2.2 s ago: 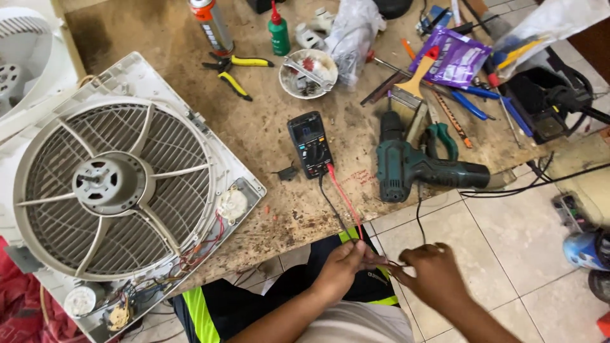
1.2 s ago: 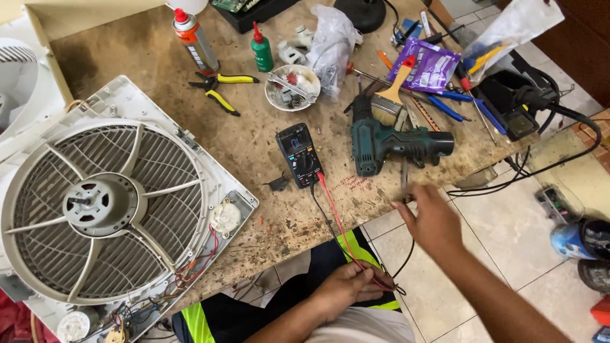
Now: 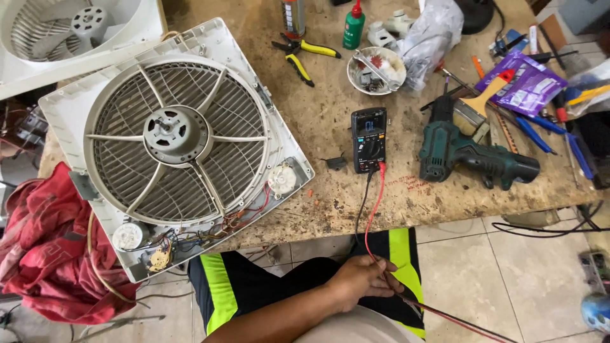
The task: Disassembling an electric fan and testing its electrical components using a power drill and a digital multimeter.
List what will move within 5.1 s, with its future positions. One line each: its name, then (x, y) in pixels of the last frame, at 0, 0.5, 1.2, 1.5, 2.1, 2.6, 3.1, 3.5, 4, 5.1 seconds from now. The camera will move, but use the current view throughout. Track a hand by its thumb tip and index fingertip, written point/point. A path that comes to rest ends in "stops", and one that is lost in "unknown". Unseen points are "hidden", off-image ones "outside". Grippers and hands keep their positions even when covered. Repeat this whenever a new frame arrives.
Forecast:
red-tipped multimeter probe: hidden hidden (467, 212) (447, 214) (405, 228) (395, 274) (314, 242) (310, 235) stops
black-tipped multimeter probe: hidden hidden (474, 218) (454, 225) (419, 242) (400, 274) (418, 214) (406, 215) (398, 213) (413, 148)
small black capacitor: (335, 163) (335, 163) (355, 200) (352, 197) (347, 195) stops
left hand: (384, 261)/(393, 270) (360, 224)/(354, 226) (343, 201)/(351, 196) (335, 208)/(350, 192) (349, 214)/(353, 202) (358, 244)/(364, 232) (329, 226)/(322, 225) (324, 219)/(320, 219) stops

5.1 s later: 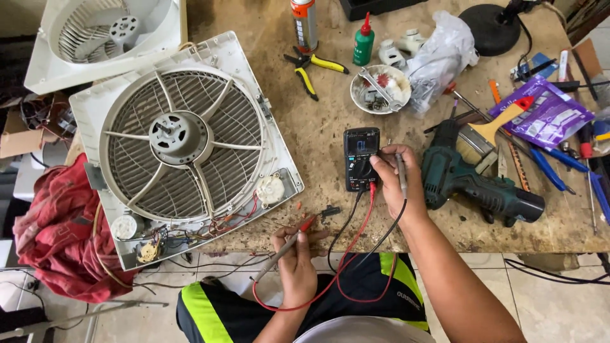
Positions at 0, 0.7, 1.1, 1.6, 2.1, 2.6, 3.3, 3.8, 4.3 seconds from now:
black-tipped multimeter probe: (401, 172) (403, 170) (404, 171) (404, 171) (404, 186) (375, 252) (370, 249) (374, 249) (375, 246)
right hand: (374, 159)/(383, 154) (374, 158)/(383, 153) (374, 158)/(385, 153) (374, 159)/(384, 154) (384, 169)/(388, 158) (354, 239)/(361, 227) (346, 235)/(351, 231) (348, 233)/(354, 230) (349, 231)/(356, 229)

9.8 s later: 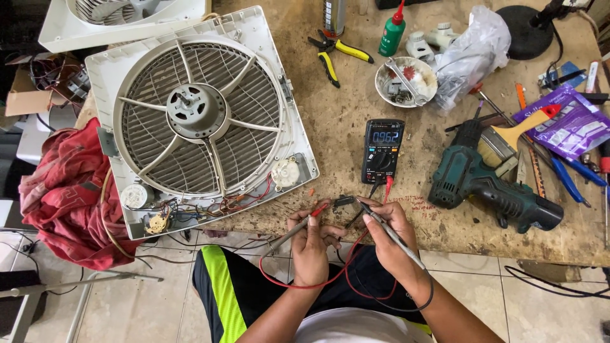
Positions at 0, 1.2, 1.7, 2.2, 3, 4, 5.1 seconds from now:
red-tipped multimeter probe: (296, 229) (295, 231) (303, 231) (305, 232) (297, 222) (300, 226) (333, 216)
black-tipped multimeter probe: (392, 234) (413, 170) (407, 165) (408, 168) (394, 218) (379, 223) (368, 231)
small black capacitor: (344, 201) (348, 161) (345, 155) (346, 158) (334, 198) (333, 202) (348, 181)
left hand: (310, 218)/(311, 219) (300, 213)/(314, 206) (311, 217)/(318, 212) (315, 218)/(322, 213) (329, 206)/(314, 202) (329, 209)/(317, 205) (327, 211)/(335, 181)
right hand: (366, 217)/(372, 217) (361, 155)/(383, 149) (359, 153)/(375, 147) (359, 156)/(377, 151) (355, 197)/(364, 192) (344, 201)/(363, 195) (356, 196)/(343, 187)

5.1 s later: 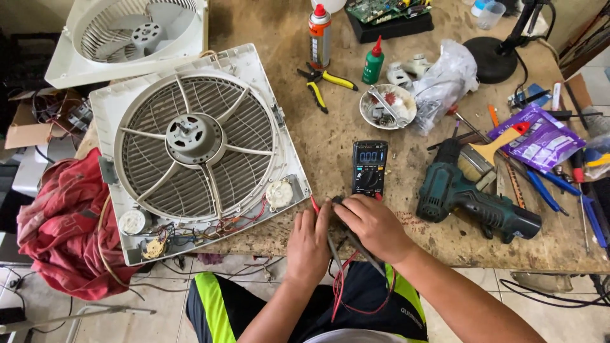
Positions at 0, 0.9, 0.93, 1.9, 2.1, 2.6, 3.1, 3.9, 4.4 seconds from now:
red-tipped multimeter probe: (327, 235) (324, 238) (324, 236) (309, 233) (315, 226) (308, 235) stops
small black capacitor: (338, 200) (422, 106) (418, 104) (399, 113) stops
clear plastic bag of parts: (445, 84) (445, 84) (445, 84) (444, 81) (441, 85) (428, 111) (421, 107) (436, 113) (474, 90)
left hand: (321, 230)/(327, 200) (329, 223)/(335, 214) (328, 223)/(334, 215) (317, 218)/(319, 214) (339, 202)/(339, 197) (451, 83)/(424, 84) (427, 72)/(415, 82) (457, 94)/(452, 81) (445, 82)/(444, 74)
right hand: (346, 214)/(334, 206) (428, 115)/(430, 109) (424, 111)/(427, 106) (485, 33)/(471, 37) (468, 58)/(471, 46) (443, 118)/(448, 100) (443, 128)/(442, 121) (461, 113)/(462, 111) (540, 21)/(535, 19)

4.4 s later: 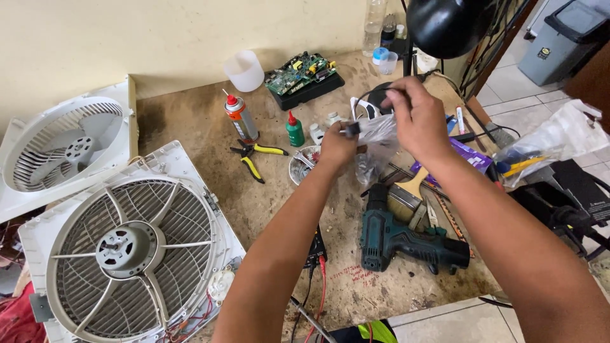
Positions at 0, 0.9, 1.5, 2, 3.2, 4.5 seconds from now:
red-tipped multimeter probe: (266, 316) (266, 316) (266, 316) (277, 325) (341, 329) (333, 283)
black-tipped multimeter probe: (313, 321) (313, 321) (314, 326) (270, 308) (343, 338) (334, 296)
black capacitor with wire leads: (352, 130) (193, 264) outside outside hidden (258, 288)
left hand: (356, 136)/(355, 128) (223, 251)/(227, 247) outside/(201, 336) outside (265, 297)/(273, 297) (284, 310)/(287, 304)
right hand: (393, 90)/(390, 89) (349, 164)/(349, 158) (307, 328)/(319, 317) (258, 327)/(271, 298) outside/(315, 342) (308, 305)/(306, 287)

